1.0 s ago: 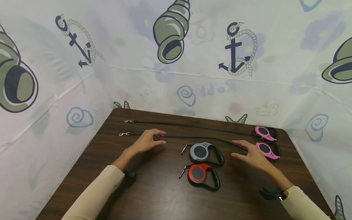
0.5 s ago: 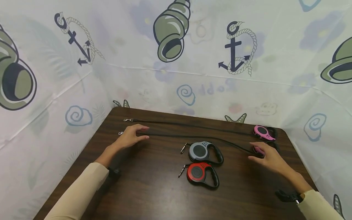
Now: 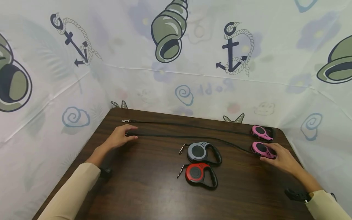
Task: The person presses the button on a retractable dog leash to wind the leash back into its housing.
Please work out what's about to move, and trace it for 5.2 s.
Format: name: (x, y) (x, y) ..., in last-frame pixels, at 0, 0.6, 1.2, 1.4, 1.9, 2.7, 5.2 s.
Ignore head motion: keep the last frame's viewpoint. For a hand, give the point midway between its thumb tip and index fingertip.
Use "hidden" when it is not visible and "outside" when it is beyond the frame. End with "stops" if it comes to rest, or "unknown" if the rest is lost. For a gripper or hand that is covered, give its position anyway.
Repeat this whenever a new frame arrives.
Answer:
pink retractable dog leash: (263, 150) (263, 149) (263, 150) (263, 149) (262, 148) (264, 146) (275, 153)
left hand: (133, 132) (130, 134) (126, 133) (126, 133) (124, 134) (122, 131) (116, 127)

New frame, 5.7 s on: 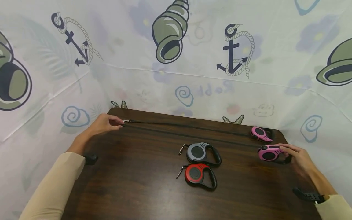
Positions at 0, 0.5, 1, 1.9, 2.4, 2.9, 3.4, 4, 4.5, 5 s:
pink retractable dog leash: (271, 154) (267, 151) (262, 150) (254, 149) (247, 148) (240, 147) (235, 146) (228, 147) (222, 146) (217, 145)
left hand: (118, 126) (121, 125) (125, 126) (132, 126) (138, 127) (142, 129) (145, 130) (150, 131) (156, 133) (162, 135)

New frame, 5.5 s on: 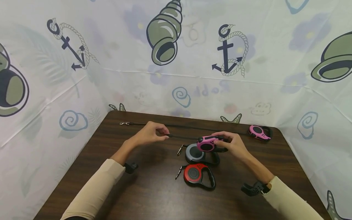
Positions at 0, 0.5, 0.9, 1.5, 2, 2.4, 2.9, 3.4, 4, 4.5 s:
pink retractable dog leash: (208, 145) (200, 144) (194, 143) (189, 144) (180, 146) (169, 151) (157, 161) (153, 163) stops
left hand: (164, 137) (169, 138) (172, 139) (171, 140) (162, 142) (152, 146) (140, 155) (137, 157) stops
right hand: (208, 138) (200, 138) (194, 138) (190, 137) (182, 139) (170, 144) (158, 153) (155, 155) (157, 159) (156, 159)

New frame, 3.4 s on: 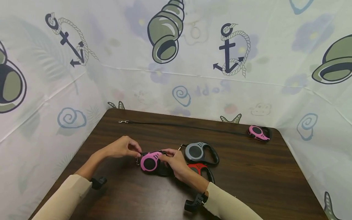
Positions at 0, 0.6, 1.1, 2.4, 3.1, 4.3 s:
left hand: (136, 156) (137, 155) (137, 156) (134, 127) (131, 123) (130, 125)
right hand: (154, 154) (156, 158) (156, 159) (207, 140) (245, 135) (255, 141)

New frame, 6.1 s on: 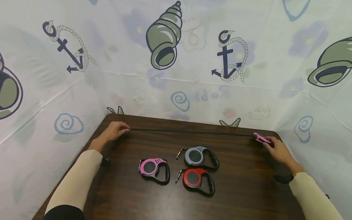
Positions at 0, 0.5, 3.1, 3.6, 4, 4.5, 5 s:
pink retractable dog leash: (263, 139) (268, 147) (282, 155) (282, 154) (282, 154) (281, 154) (279, 153)
left hand: (125, 130) (122, 131) (119, 135) stops
right hand: (260, 140) (265, 142) (281, 145) (279, 145) (280, 145) (279, 145) (274, 145)

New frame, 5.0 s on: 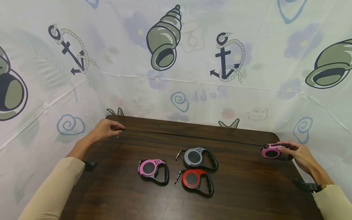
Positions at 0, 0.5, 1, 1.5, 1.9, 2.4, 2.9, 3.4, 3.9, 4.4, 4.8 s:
pink retractable dog leash: (273, 152) (272, 151) (267, 150) (261, 148) (257, 147) (252, 146) (245, 145) (237, 143) (230, 141) (222, 140) (217, 140)
left hand: (118, 130) (120, 130) (123, 129) (126, 129) (130, 129) (133, 129) (138, 129) (144, 129) (148, 130) (153, 131) (158, 132)
right hand: (272, 146) (270, 145) (266, 143) (261, 142) (256, 140) (250, 139) (244, 138) (236, 137) (229, 135) (220, 134) (215, 134)

